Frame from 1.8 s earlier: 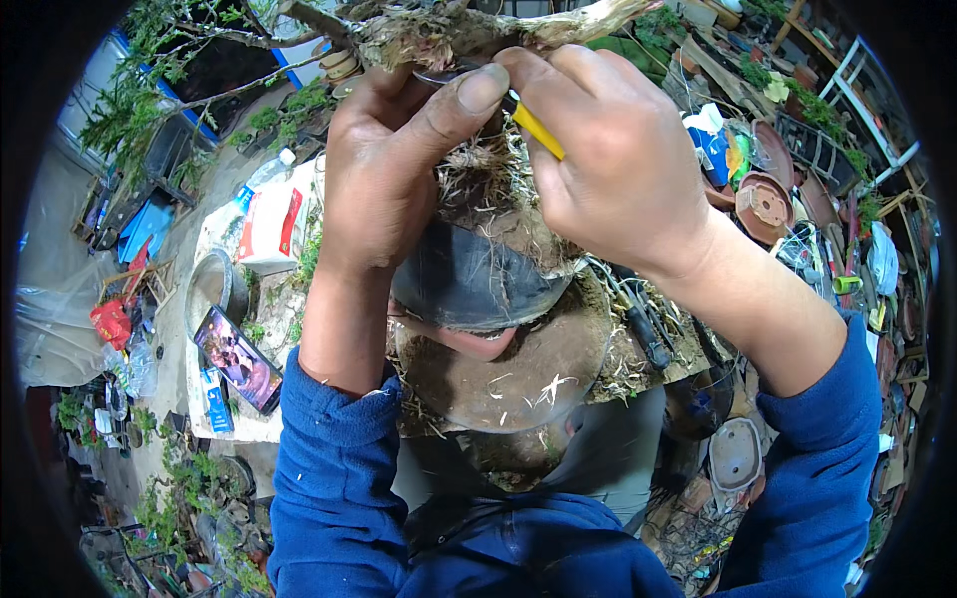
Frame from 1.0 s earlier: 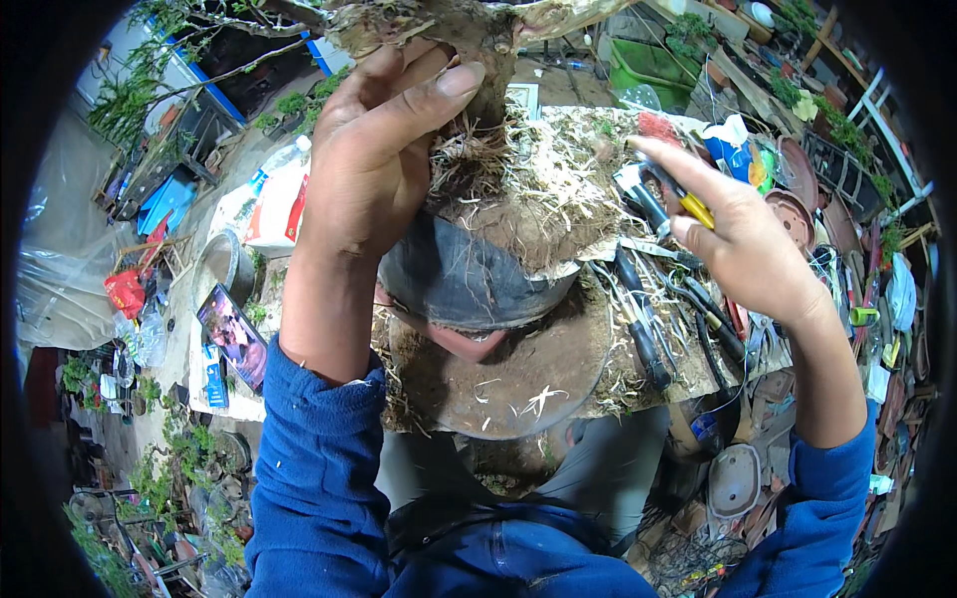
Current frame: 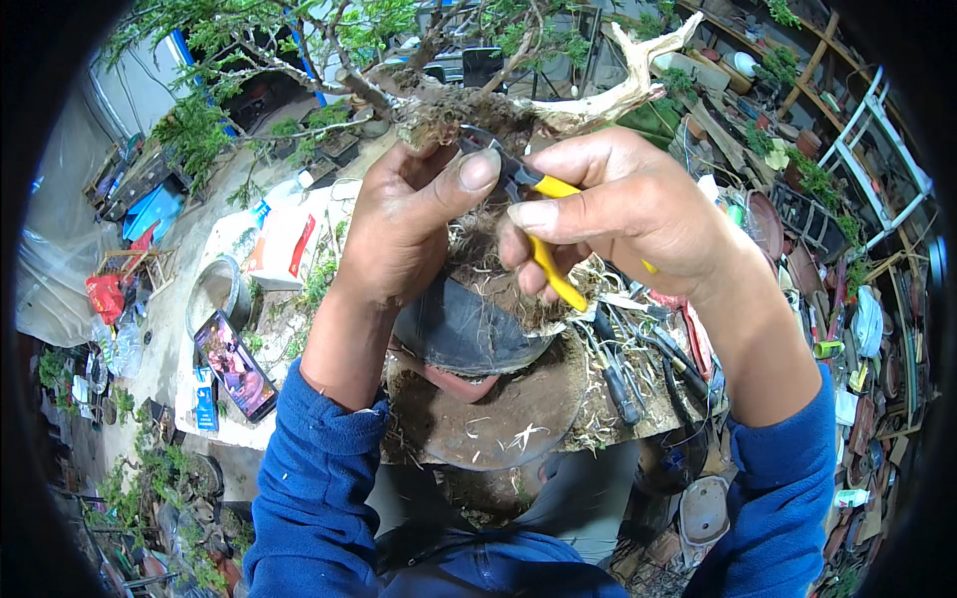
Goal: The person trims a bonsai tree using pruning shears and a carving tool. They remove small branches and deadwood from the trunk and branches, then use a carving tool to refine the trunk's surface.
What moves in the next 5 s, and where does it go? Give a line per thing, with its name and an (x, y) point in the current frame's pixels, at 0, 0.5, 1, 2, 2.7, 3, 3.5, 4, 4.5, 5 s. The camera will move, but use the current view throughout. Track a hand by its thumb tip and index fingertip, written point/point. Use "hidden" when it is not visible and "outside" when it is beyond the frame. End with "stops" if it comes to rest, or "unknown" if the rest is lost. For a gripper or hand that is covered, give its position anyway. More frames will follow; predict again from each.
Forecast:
yellow-handled pruning cutters: (541, 202) (683, 287) (664, 266) (482, 196) (465, 231) (449, 252) (441, 235) (430, 229) (478, 239) (435, 218)
bonsai tree in black plastic pot: (476, 221) (482, 189) (466, 205) (433, 206) (432, 218) (427, 227) (418, 233) (412, 228) (412, 225) (403, 221)
reddish rectangular clay pot: (455, 383) (455, 377) (455, 383) (452, 382) (454, 381) (416, 390) stops
round turntable: (486, 410) (487, 401) (485, 402) (481, 410) (476, 415) (457, 424) stops
left hand: (479, 164)/(483, 120) (461, 144)/(470, 105) (501, 143)/(483, 138) (436, 170)/(468, 86) (410, 156)/(453, 94) (350, 171)/(459, 97) (341, 160)/(427, 100) (341, 150)/(419, 106) (372, 163)/(432, 124) (370, 167)/(436, 115)
right hand: (523, 214)/(513, 226) (673, 310)/(632, 257) (666, 296)/(637, 241) (513, 223)/(477, 144) (457, 308)/(447, 181) (447, 307)/(463, 180) (442, 281)/(461, 172) (439, 272)/(448, 172) (545, 263)/(442, 203) (415, 267)/(432, 173)

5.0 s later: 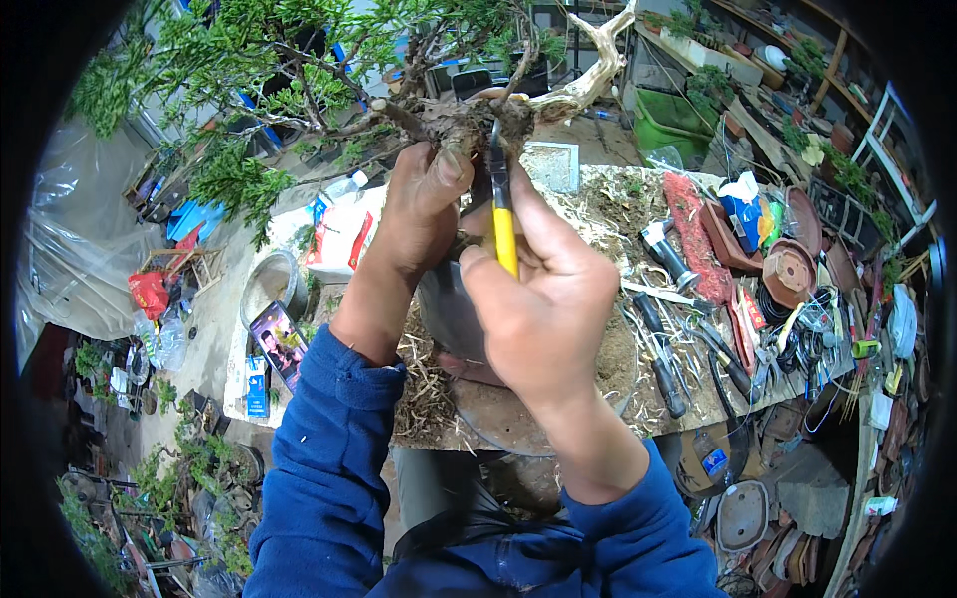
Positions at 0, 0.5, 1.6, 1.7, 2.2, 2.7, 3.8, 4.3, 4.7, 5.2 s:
yellow-handled pruning cutters: (502, 209) (554, 190) (524, 221) (522, 221) (513, 213) (527, 210) (684, 281) (691, 261) (543, 175) (556, 171)
bonsai tree in black plastic pot: (470, 212) (486, 213) (486, 214) (485, 214) (484, 208) (478, 199) (498, 202) (491, 202) (483, 207) (468, 215)
reddish rectangular clay pot: (471, 369) (471, 369) (471, 369) (471, 369) (471, 369) hidden (524, 370) (492, 379) (470, 381) (461, 386)
round turntable: (505, 410) (505, 410) (505, 410) (505, 410) (505, 410) (505, 410) (552, 392) (533, 403) (520, 402) (505, 409)
left hand: (444, 161)/(494, 116) (441, 148)/(495, 98) (434, 173)/(478, 106) (432, 169)/(488, 111) (436, 175)/(481, 101) (444, 178)/(482, 101) (367, 124)/(475, 98) (446, 146)/(484, 140) (482, 172)/(500, 106) (490, 187)/(489, 110)
right hand: (484, 253)/(497, 168) (617, 238)/(576, 189) (520, 256)/(540, 155) (523, 257)/(545, 154) (522, 251)/(532, 153) (535, 271)/(498, 188) (673, 310)/(675, 234) (679, 279)/(666, 205) (578, 189)/(511, 107) (556, 174)/(523, 121)

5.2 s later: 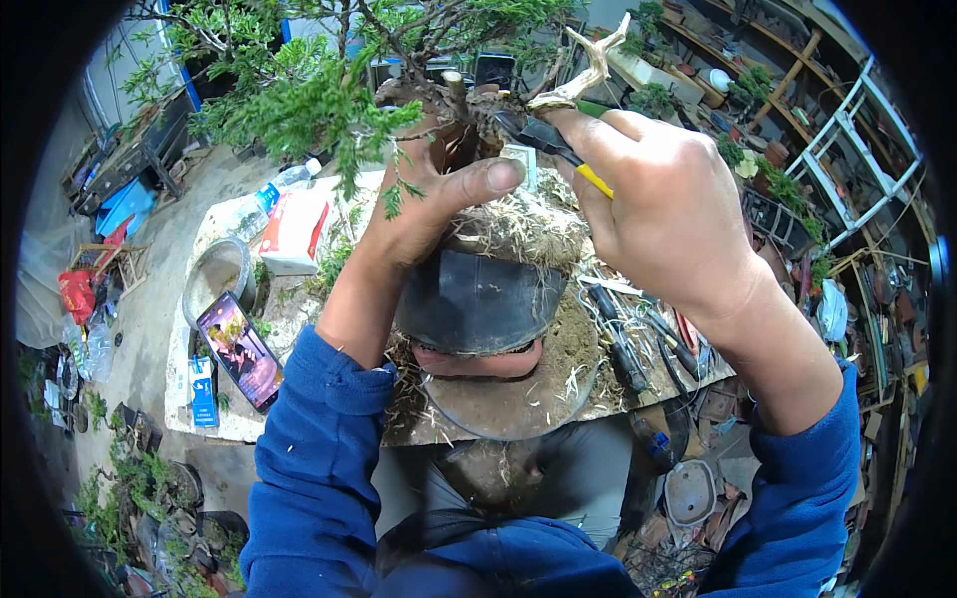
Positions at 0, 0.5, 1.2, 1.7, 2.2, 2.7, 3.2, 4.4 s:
yellow-handled pruning cutters: (579, 164) (630, 197) (660, 239) (559, 224) (552, 207) (631, 179) (558, 224) (621, 214)
bonsai tree in black plastic pot: (478, 197) (476, 198) (467, 212) (461, 212) (465, 212) (458, 218) (464, 215) (471, 201)
left hand: (520, 171)/(501, 103) (519, 153)/(503, 131) (485, 169)/(476, 136) (470, 169)/(485, 137) (477, 177)/(475, 132) (447, 142)/(469, 115) (454, 167)/(478, 135) (453, 147)/(471, 132)
right hand: (576, 168)/(557, 118) (618, 207)/(596, 203) (706, 270)/(625, 228) (620, 225)/(516, 226) (561, 277)/(559, 227) (634, 180)/(571, 128) (549, 260)/(534, 232) (589, 259)/(576, 242)

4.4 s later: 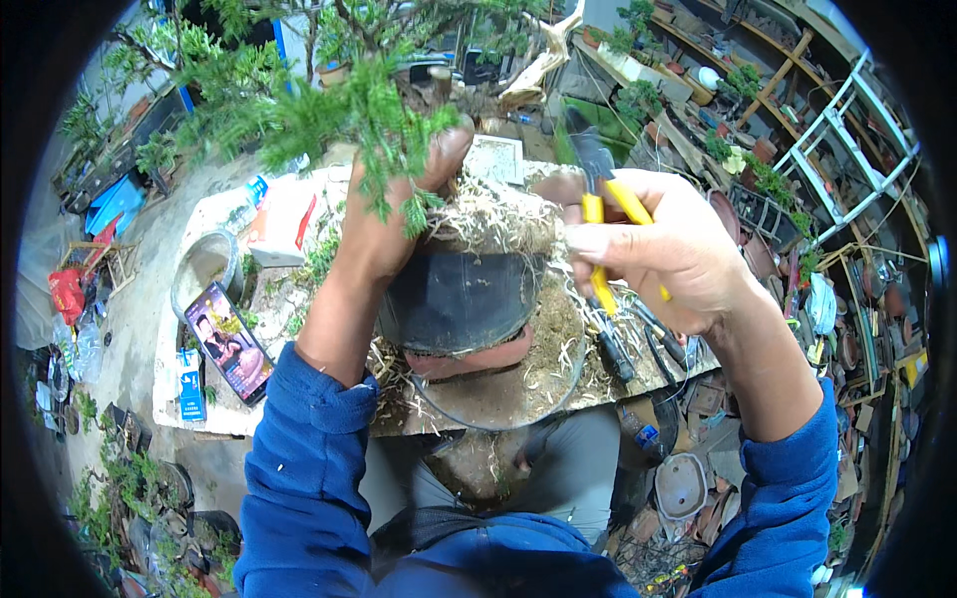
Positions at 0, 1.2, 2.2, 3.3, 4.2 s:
yellow-handled pruning cutters: (604, 194) hidden (608, 138) (661, 157) (559, 182)
bonsai tree in black plastic pot: (456, 187) (465, 183) (474, 177) (474, 181) (449, 204)
left hand: (439, 133)/(457, 120) (469, 145)/(465, 136) (478, 151)/(462, 117) (487, 152)/(462, 105) (441, 165)/(413, 154)
right hand: (572, 238)/(560, 224) (581, 90)/(605, 67) (569, 162)/(604, 190) (623, 179)/(631, 191) (578, 256)/(562, 194)

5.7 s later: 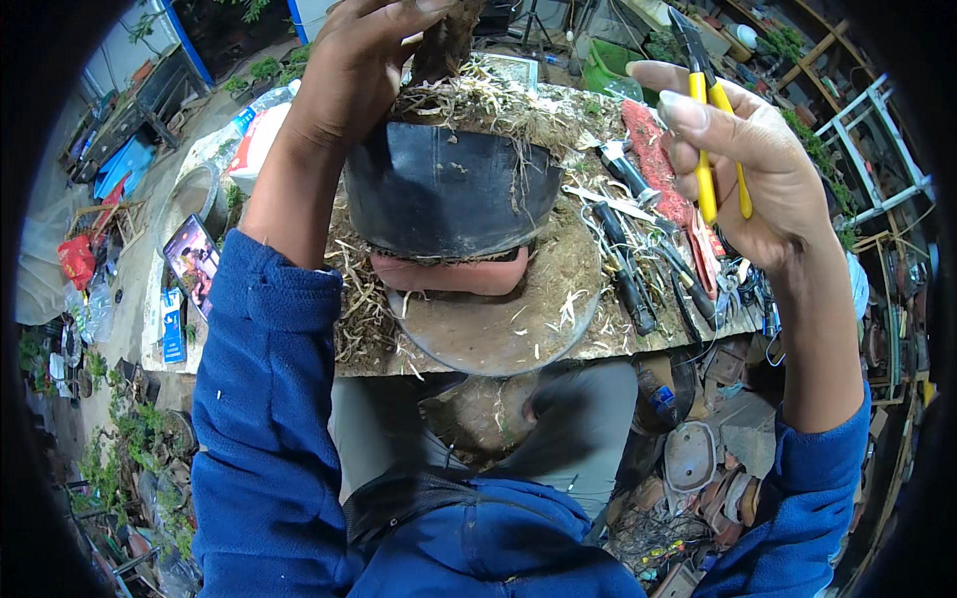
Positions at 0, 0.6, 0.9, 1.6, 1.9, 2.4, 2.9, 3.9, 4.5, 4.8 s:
yellow-handled pruning cutters: (706, 93) (641, 41) outside outside (449, 6) outside (589, 62) outside outside outside
bonsai tree in black plastic pot: (446, 82) (444, 83) (437, 94) (406, 115) (413, 110) (410, 116) (447, 102) (426, 100) (474, 79) (489, 74)
reddish rectangular clay pot: (452, 275) (436, 273) (434, 285) (414, 314) (413, 311) (413, 311) (433, 300) (436, 297) (455, 268) (453, 262)
round turntable: (496, 308) (461, 307) (450, 320) (421, 347) (418, 345) (418, 345) (457, 331) (466, 326) (492, 303) (489, 305)
left hand: outside outside outside outside outside outside (508, 30)/(397, 12) (505, 21)/outside (514, 38)/outside (510, 12)/outside
right hand: (675, 108)/(639, 90) (634, 105)/(647, 54) (607, 55)/outside (482, 54)/(533, 25) (428, 38)/(491, 27) outside (584, 88)/(561, 13) (598, 49)/(564, 2) outside outside

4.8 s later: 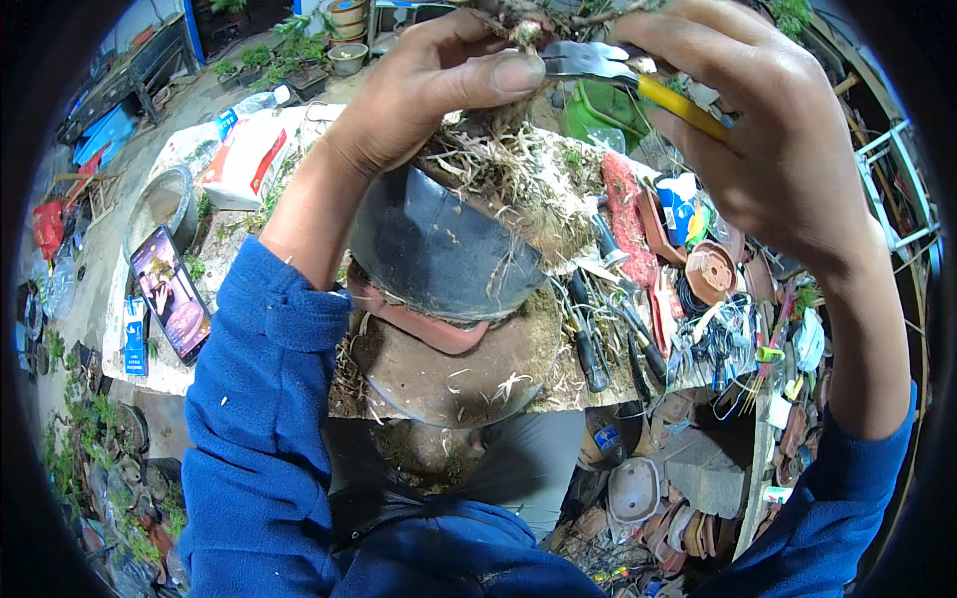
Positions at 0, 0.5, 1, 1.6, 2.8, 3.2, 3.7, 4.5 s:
yellow-handled pruning cutters: (640, 81) (638, 97) (679, 98) (654, 100) (616, 81) (633, 95) (598, 103) (616, 132)
bonsai tree in black plastic pot: (486, 138) (484, 137) (519, 129) (481, 126) (487, 129) (488, 137) (492, 137) (500, 151)
reddish rectangular clay pot: (423, 324) (432, 328) (441, 326) (421, 326) (441, 322) (456, 322) (456, 322) (486, 312)
round turntable: (455, 366) (440, 370) (443, 366) (455, 363) (474, 357) (490, 358) (490, 358) (514, 338)
left hand: (524, 78)/(537, 45) (557, 103)/(534, 73) (570, 138)/(544, 63) (537, 101)/(521, 60) (522, 95)/(519, 69) (507, 101)/(507, 73) (554, 98)/(564, 46) (562, 104)/(571, 55)
right hand: (675, 88)/(622, 32) (632, 138)/(627, 117) (695, 106)/(662, 61) (682, 151)/(647, 88) (683, 90)/(650, 66) (667, 88)/(652, 55) (641, 145)/(616, 90) (652, 177)/(626, 115)

